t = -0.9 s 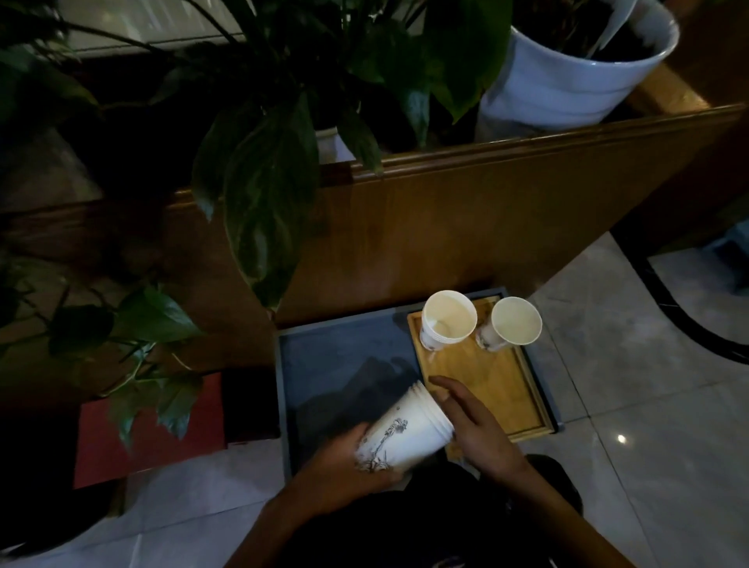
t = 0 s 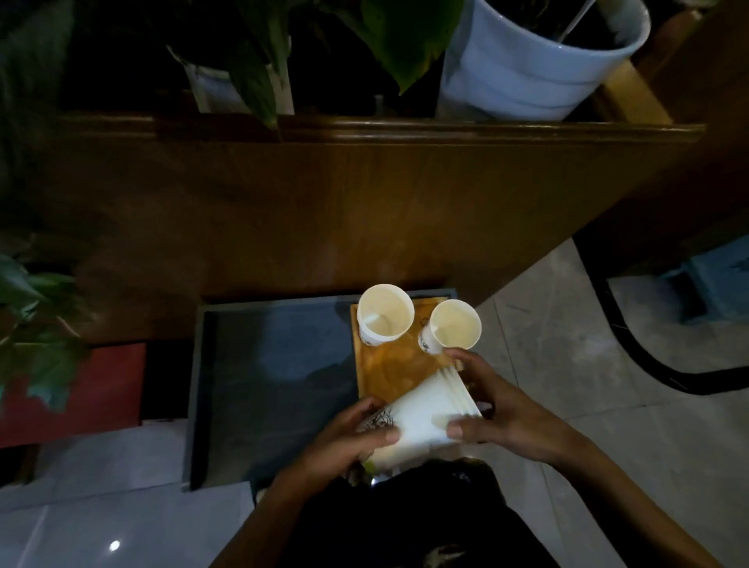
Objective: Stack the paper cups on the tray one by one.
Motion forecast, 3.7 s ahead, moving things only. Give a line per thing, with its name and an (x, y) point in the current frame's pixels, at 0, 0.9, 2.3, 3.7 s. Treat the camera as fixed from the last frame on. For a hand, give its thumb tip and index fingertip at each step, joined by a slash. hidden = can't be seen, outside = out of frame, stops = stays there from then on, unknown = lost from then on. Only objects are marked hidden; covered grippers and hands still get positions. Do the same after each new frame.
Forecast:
stack of white printed paper cups: (419, 419) (479, 309) (442, 332) (433, 318)
left hand: (402, 435)/(398, 419) (310, 450)/(255, 399) stops
right hand: (445, 428)/(443, 347) (495, 337)/(477, 267) (447, 366)/(430, 302) (436, 299)/(440, 293)

